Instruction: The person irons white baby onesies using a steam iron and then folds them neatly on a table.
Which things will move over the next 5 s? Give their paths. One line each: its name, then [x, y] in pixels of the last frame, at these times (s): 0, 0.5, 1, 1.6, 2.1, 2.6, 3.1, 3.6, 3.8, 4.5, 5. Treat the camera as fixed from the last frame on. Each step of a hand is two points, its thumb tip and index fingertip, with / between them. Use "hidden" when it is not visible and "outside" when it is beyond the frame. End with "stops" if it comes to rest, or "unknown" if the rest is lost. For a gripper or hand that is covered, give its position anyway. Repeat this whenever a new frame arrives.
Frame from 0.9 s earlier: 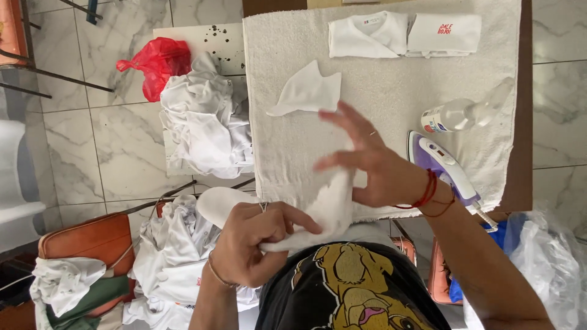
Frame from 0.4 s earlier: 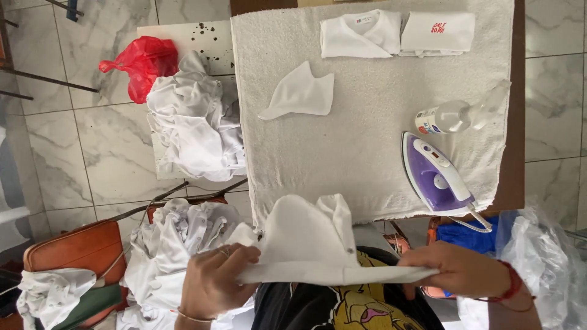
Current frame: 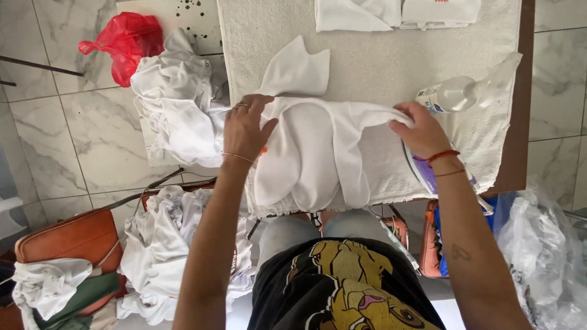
left hand: [275, 121]/[269, 101] [283, 184]/[278, 178] [251, 165]/[247, 156] [318, 218]/[311, 212] [295, 162]/[290, 166] [316, 189]/[309, 190] [286, 183]/[280, 180] [323, 200]/[325, 202] [327, 210]/[324, 209] [292, 165]/[287, 157] [328, 113]/[323, 105]
right hand: [385, 128]/[392, 110] [344, 180]/[348, 174] [366, 170]/[395, 144] [393, 146]/[403, 150] [362, 135]/[355, 126] [335, 164]/[334, 162] [334, 157]/[340, 157] [343, 170]/[353, 174] [340, 174]/[351, 174] [349, 114]/[342, 107] [349, 100]/[354, 95]

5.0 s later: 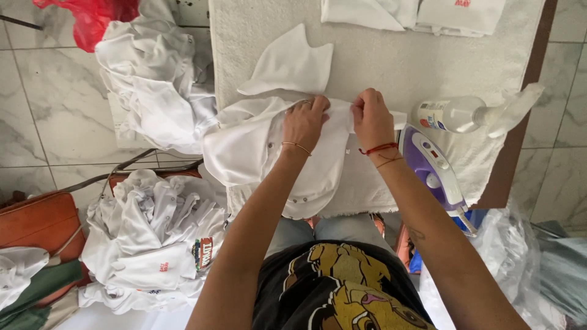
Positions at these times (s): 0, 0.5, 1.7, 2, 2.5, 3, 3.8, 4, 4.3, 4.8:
white long-sleeved baby onesie: [307, 158] [304, 158] [272, 156] [271, 154] [271, 153] [268, 154] [275, 156] [290, 164] [297, 160] [293, 157]
purple and white steam iron: [431, 170] [431, 170] [307, 169] [311, 154] [297, 165] [296, 163] [299, 155] [336, 172] [409, 203] [428, 177]
left hand: [327, 116]/[323, 107] [311, 148]/[313, 125] [251, 171]/[260, 163] [252, 172]/[261, 161] [248, 169]/[257, 161] [244, 169]/[254, 163] [250, 167]/[259, 163] [260, 168]/[267, 164] [290, 182]/[289, 181] [310, 209]/[308, 204]
right hand: [354, 107]/[360, 103] [397, 167]/[406, 166] [301, 182]/[322, 158] [307, 159]/[333, 138] [292, 173]/[317, 152] [292, 167]/[319, 147] [298, 162]/[324, 145] [339, 178]/[357, 151] [411, 210]/[422, 182] [358, 179]/[349, 174]

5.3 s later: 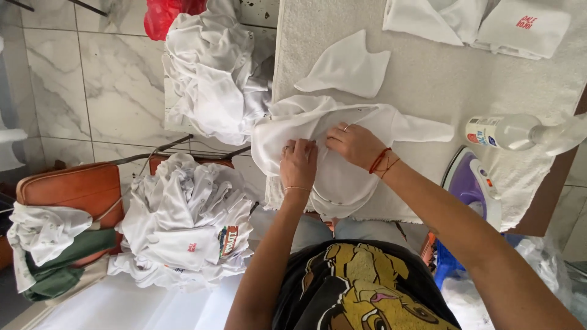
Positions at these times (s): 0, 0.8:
left hand: [314, 148]/[309, 148] [312, 158]/[305, 163]
right hand: [329, 144]/[330, 143] [309, 141]/[313, 137]

